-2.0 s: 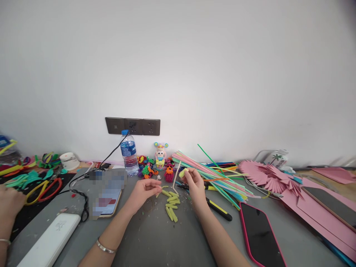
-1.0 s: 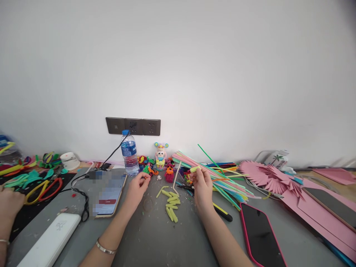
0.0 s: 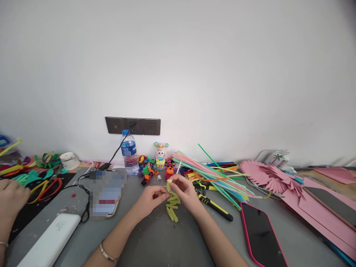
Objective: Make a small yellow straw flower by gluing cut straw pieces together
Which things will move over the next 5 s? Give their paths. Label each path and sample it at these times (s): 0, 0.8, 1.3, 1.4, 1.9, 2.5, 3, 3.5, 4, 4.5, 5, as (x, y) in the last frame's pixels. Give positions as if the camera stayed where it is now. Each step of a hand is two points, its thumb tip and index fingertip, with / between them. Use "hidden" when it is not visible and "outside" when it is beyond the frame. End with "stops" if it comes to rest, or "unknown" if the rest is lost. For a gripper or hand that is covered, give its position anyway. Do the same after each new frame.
yellow glued straw cluster: (169, 186) (175, 178) (173, 179) (171, 180) (167, 183) (164, 183) (160, 180) (161, 180) (164, 182) stops
left hand: (170, 193)/(170, 198) (157, 177)/(157, 185) (159, 183)/(159, 186) (159, 183)/(158, 189) (166, 189)/(167, 189) (165, 186)/(168, 186) (160, 181)/(166, 180) (162, 181)/(166, 179) (164, 185)/(167, 183) (164, 185)/(165, 183) (164, 186)/(163, 184)
right hand: (170, 182)/(170, 183) (175, 176)/(174, 177) (174, 177)/(173, 172) (173, 178)/(173, 173) (167, 184)/(169, 177) (173, 179)/(173, 178) (178, 174)/(180, 182) (167, 182)/(168, 182) (167, 184)/(166, 185) stops

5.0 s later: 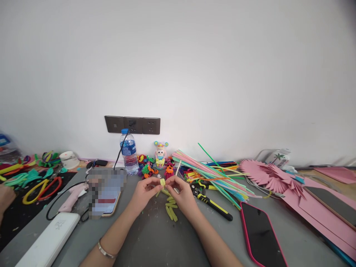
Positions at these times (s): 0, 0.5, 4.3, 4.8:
yellow glued straw cluster: (162, 182) (162, 183) hidden (156, 172)
pink hot glue gun: (75, 193) (75, 193) (157, 165) (183, 182)
right hand: (165, 185)/(165, 186) (164, 185)/(165, 187) (155, 187)/(160, 184) (176, 192)/(173, 192)

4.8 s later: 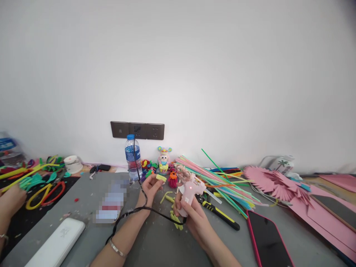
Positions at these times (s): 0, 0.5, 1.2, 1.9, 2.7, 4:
pink hot glue gun: (190, 188) (185, 189) stops
right hand: (183, 199)/(179, 199) (178, 199)/(174, 200) (176, 200)/(172, 201) (177, 200)/(174, 204) (176, 199)/(180, 208) (177, 200)/(176, 204)

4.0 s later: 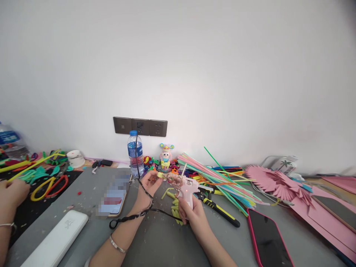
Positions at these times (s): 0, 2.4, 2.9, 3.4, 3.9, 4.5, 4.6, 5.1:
pink hot glue gun: (186, 186) outside stops
short yellow straw piece: hidden hidden hidden hidden (177, 215) (179, 172) (177, 170) (179, 174)

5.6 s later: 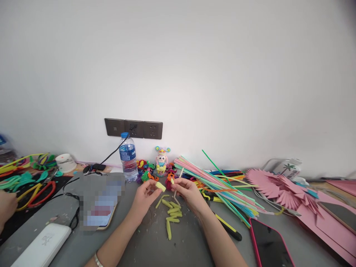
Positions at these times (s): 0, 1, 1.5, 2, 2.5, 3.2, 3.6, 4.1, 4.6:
short yellow straw piece: (172, 182) (164, 189) (163, 188) (163, 188) (162, 187) (162, 189) stops
right hand: (171, 185)/(171, 184) (165, 187)/(166, 189) (166, 187)/(164, 188) (166, 187)/(162, 188) (167, 188)/(163, 188) (166, 188)/(165, 193) (165, 188)/(164, 194) stops

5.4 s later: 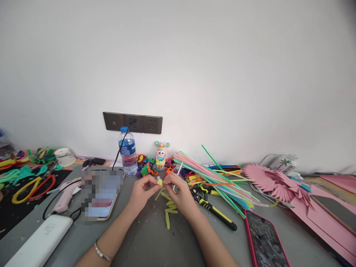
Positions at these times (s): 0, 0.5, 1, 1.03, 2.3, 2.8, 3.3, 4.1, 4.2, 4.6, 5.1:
left hand: (160, 184)/(157, 186) (160, 185)/(157, 187) (160, 184)/(157, 186) (160, 184)/(157, 186) (159, 182)/(156, 180) (159, 182)/(158, 181) (158, 182)/(156, 182) (160, 182)/(159, 181) (160, 183)/(158, 181) (161, 183)/(156, 182) (160, 181)/(155, 176)
right hand: (165, 182)/(165, 189) (166, 182)/(164, 188) (166, 181)/(164, 188) (166, 181)/(164, 188) (163, 185)/(160, 181) (164, 183)/(161, 181) (166, 183)/(164, 180) (163, 183)/(164, 181) (163, 182)/(164, 181) (164, 182)/(167, 181) (161, 184)/(165, 183)

